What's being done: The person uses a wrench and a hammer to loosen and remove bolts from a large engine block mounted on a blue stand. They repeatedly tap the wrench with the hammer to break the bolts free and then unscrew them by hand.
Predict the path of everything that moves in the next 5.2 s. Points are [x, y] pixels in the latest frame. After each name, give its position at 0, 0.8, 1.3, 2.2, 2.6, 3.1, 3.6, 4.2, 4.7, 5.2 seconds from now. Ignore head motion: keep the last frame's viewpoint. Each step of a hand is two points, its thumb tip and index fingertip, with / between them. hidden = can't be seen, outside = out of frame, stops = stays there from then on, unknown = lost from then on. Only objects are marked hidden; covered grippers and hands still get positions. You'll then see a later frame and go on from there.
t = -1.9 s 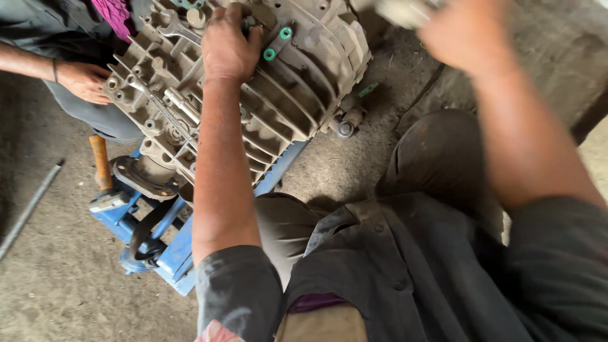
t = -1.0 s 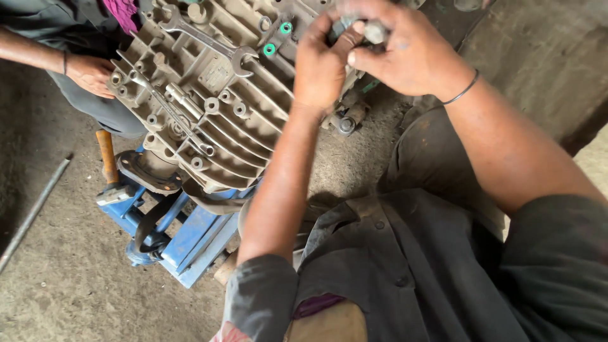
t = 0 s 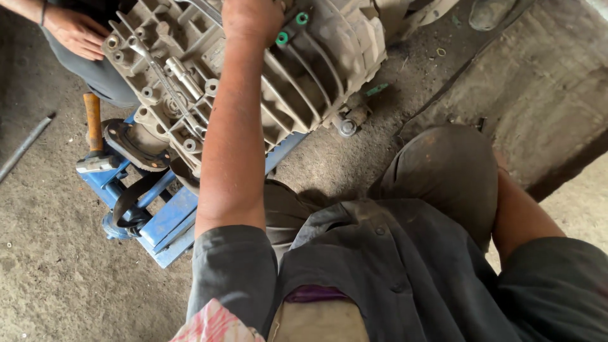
slim offset ring spanner: hidden [449, 81] [433, 83] [410, 86] [406, 85] [421, 75] [398, 90] [373, 106] [379, 103] [392, 102]
left hand: outside/[271, 2] [396, 84]/[384, 61] [267, 61]/[265, 63] [305, 79]/[299, 74] [305, 79]/[300, 74] [304, 79]/[296, 77] [295, 82]/[290, 79] [290, 83]/[284, 82] [290, 81]/[284, 82] [306, 82]/[297, 75]
right hand: [463, 143]/[476, 143] [443, 87]/[451, 82] [465, 112]/[472, 117] [388, 52]/[388, 54] [388, 55]/[387, 58] [407, 42]/[410, 42] [452, 123]/[460, 124] [368, 66]/[361, 70] [372, 62]/[363, 65] [376, 56]/[373, 56]

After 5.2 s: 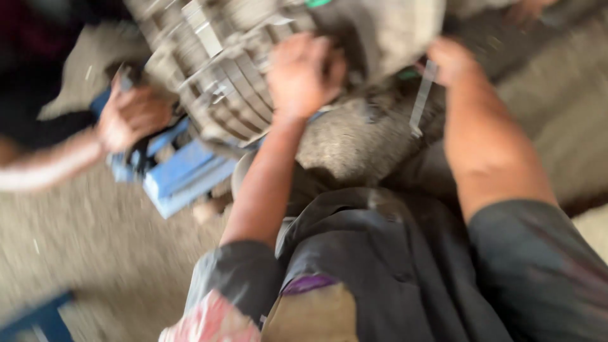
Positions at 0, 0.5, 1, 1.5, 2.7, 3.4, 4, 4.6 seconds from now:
slim offset ring spanner: [425, 90] [440, 92] [439, 87] [444, 87] [439, 79] [435, 78] [443, 80] [437, 78]
left hand: [336, 54]/[327, 45] [346, 50]/[337, 39] [347, 50]/[338, 37] [350, 51]/[341, 34] stops
right hand: [420, 34]/[416, 34] [428, 35]/[424, 39] [428, 33]/[428, 37] [431, 31]/[431, 36] [436, 28]/[435, 35] [434, 22]/[431, 33] [436, 28]/[433, 35] [434, 23]/[433, 32]

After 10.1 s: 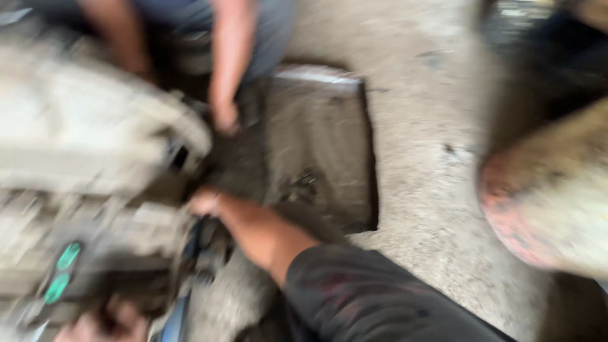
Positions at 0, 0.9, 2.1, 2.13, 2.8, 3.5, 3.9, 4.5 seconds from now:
slim offset ring spanner: hidden [225, 211] [228, 207] [228, 205] [223, 226] [214, 261] [219, 256] [254, 220]
right hand: [181, 204]/[180, 213] [193, 194]/[190, 203] [192, 186]/[192, 188] [193, 185]/[193, 186] [274, 185]/[280, 175] [203, 271]/[201, 262] [211, 267]/[210, 260] [239, 230]/[242, 223]

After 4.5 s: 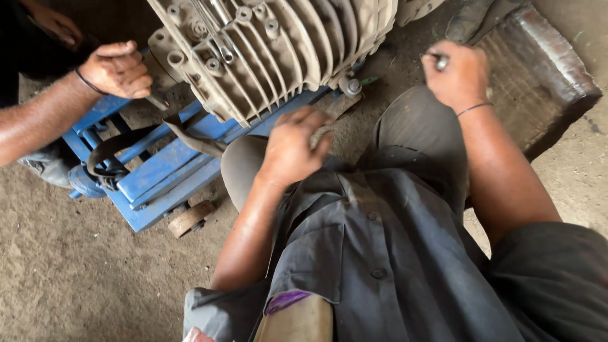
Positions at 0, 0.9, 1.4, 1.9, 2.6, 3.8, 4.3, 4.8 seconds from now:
large open-end wrench: outside outside outside [285, 11] outside outside outside outside
left hand: [326, 140]/[328, 127] [235, 3]/outside [228, 10]/outside [229, 10]/outside outside outside outside outside
right hand: [425, 59]/[430, 57] outside outside [310, 43]/[298, 6] outside outside outside outside

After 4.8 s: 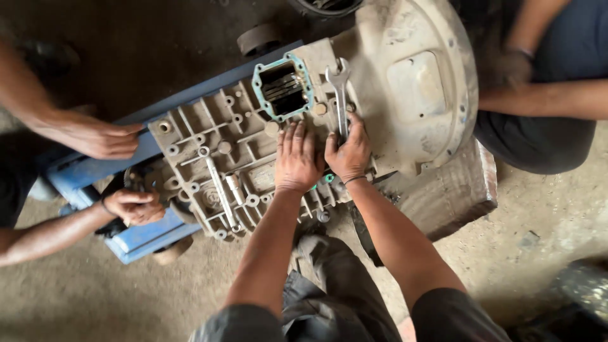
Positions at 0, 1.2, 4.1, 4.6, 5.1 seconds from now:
large open-end wrench: [342, 109] [342, 112] hidden hidden [290, 79]
left hand: [319, 152]/[309, 127] [323, 151]/[313, 130] [329, 146]/[319, 124] [369, 96]/[363, 76] [369, 86]/[350, 60]

